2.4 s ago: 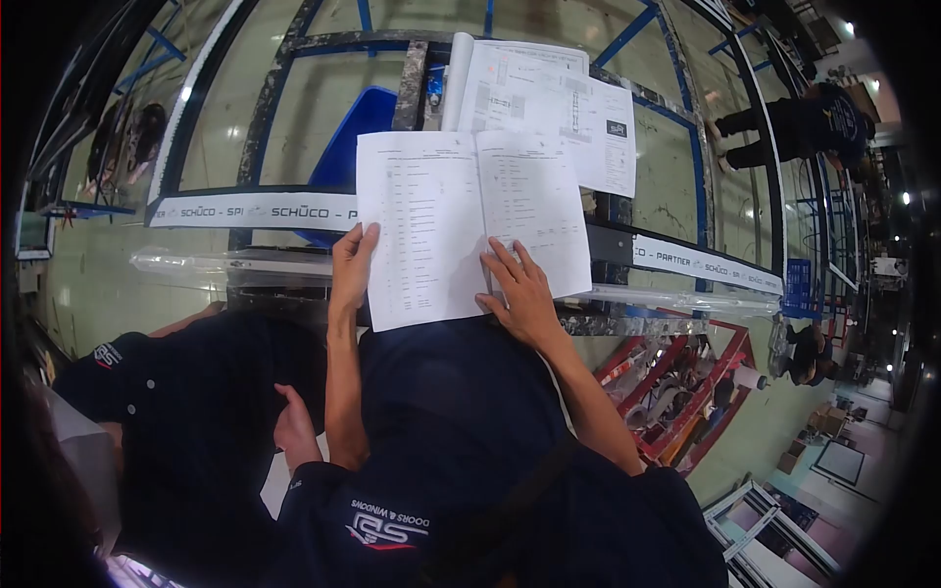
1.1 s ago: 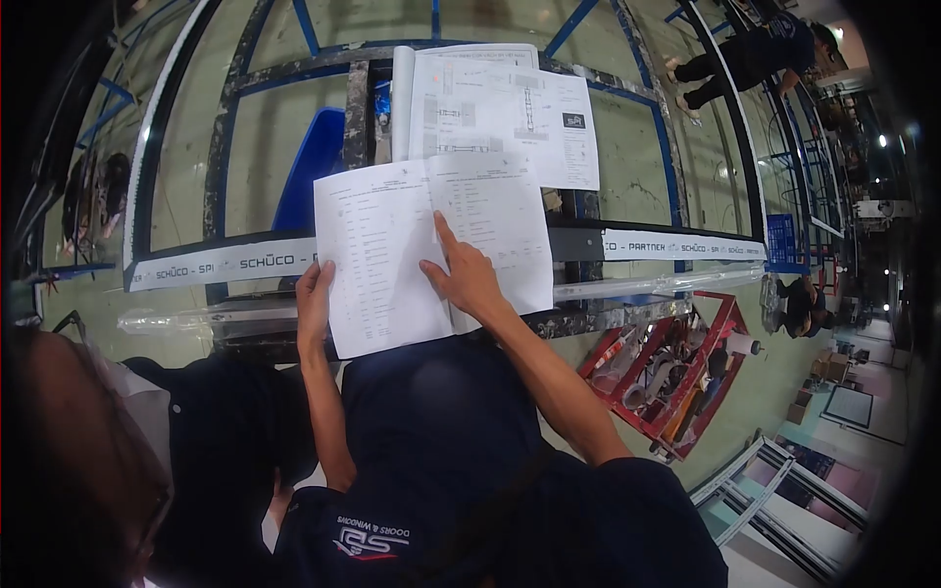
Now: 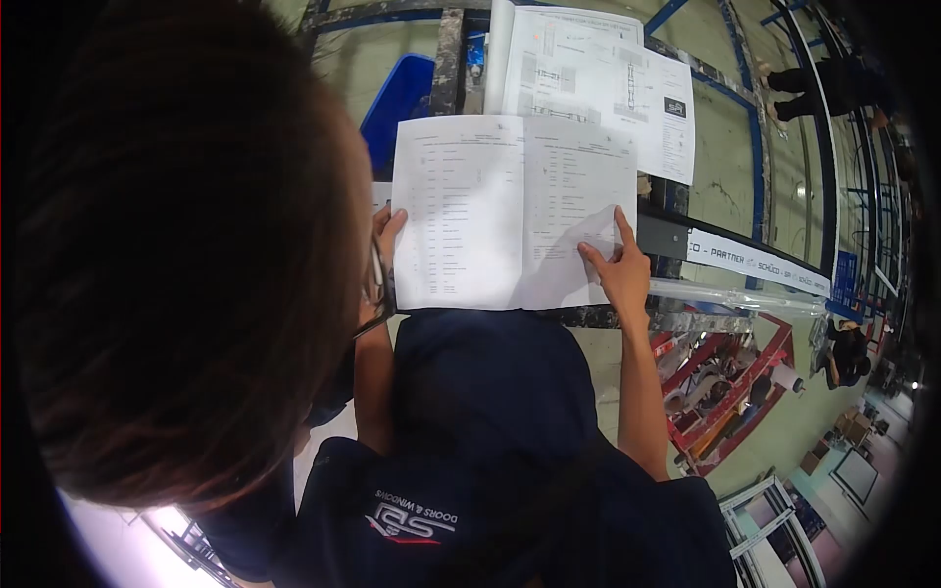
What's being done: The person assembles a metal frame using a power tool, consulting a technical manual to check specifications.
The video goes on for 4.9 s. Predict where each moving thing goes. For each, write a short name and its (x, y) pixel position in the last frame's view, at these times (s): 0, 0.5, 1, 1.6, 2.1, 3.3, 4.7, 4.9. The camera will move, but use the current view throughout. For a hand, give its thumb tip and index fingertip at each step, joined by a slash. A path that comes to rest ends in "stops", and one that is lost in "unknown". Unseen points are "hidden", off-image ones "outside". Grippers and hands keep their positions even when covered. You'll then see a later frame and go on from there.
right hand: (584, 249)/(621, 211) (583, 248)/(619, 209) (584, 250)/(625, 221) (607, 250)/(629, 223) (607, 252)/(626, 224) (605, 250)/(623, 223) (594, 245)/(615, 215) (539, 236)/(547, 194)

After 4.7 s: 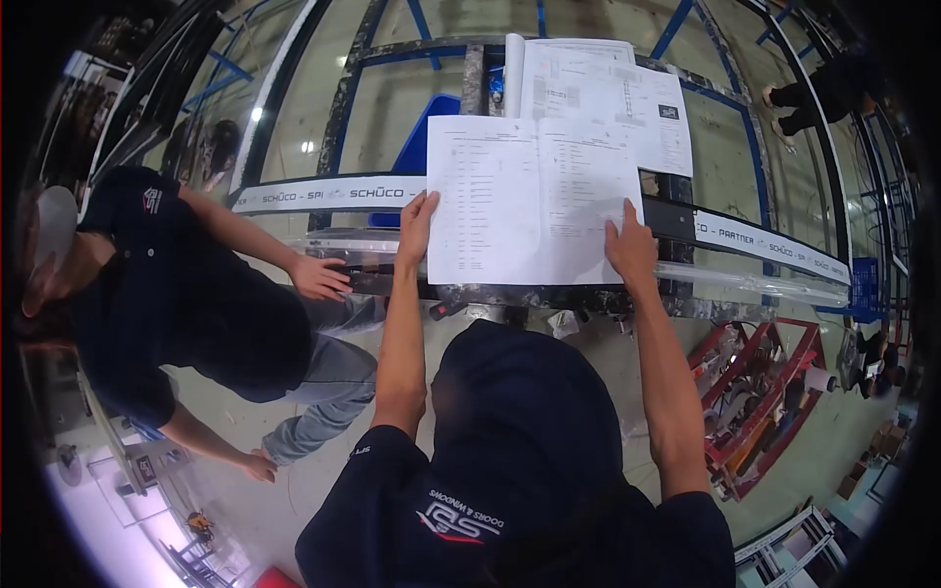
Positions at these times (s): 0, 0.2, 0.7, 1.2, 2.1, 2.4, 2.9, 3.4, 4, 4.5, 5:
left hand: (435, 196)/(447, 194) (435, 196)/(447, 194) (434, 195)/(447, 194) (435, 196)/(446, 193) (433, 194)/(445, 196) (419, 188)/(444, 196) (454, 204)/(453, 195) (452, 202)/(452, 193) (449, 201)/(452, 191) (449, 203)/(451, 191) (434, 189)/(449, 194)
right hand: (605, 221)/(620, 195) (553, 206)/(558, 173) (498, 272)/(500, 231) (501, 255)/(506, 227) (463, 291)/(466, 273) (478, 276)/(480, 269) (626, 278)/(626, 277) (624, 279)/(624, 278) (626, 278)/(625, 278) (631, 277)/(630, 275) (500, 256)/(498, 242)

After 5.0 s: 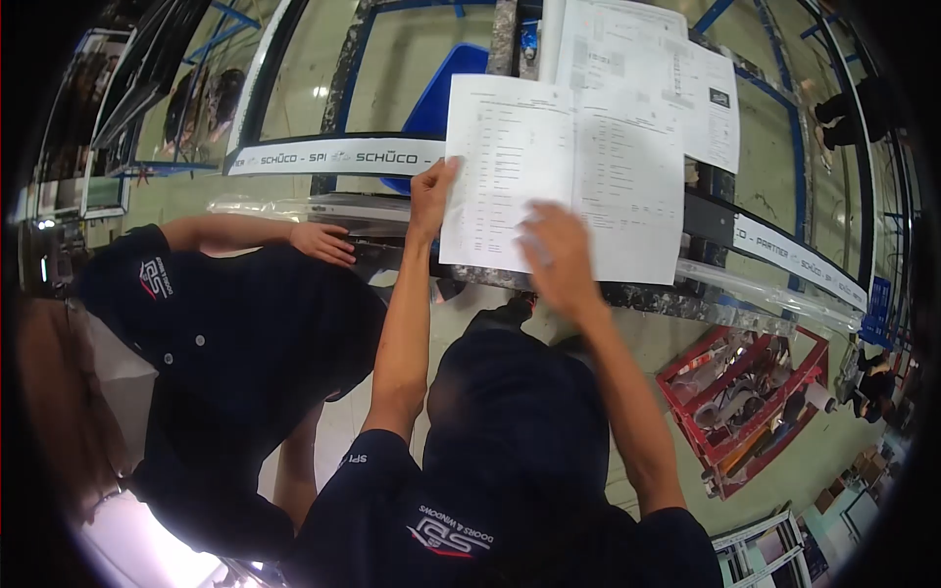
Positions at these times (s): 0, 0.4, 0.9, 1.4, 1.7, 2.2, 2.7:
left hand: (454, 160)/(470, 166) (461, 164)/(469, 163) (461, 164)/(468, 165) (459, 165)/(463, 163) (469, 170)/(443, 138) (623, 301)/(632, 275) (590, 271)/(588, 249)
right hand: (525, 248)/(525, 231) (572, 225)/(569, 195) (569, 226)/(566, 195) (559, 228)/(584, 190) (596, 297)/(608, 303) (606, 444)/(610, 449) (636, 443)/(636, 453)

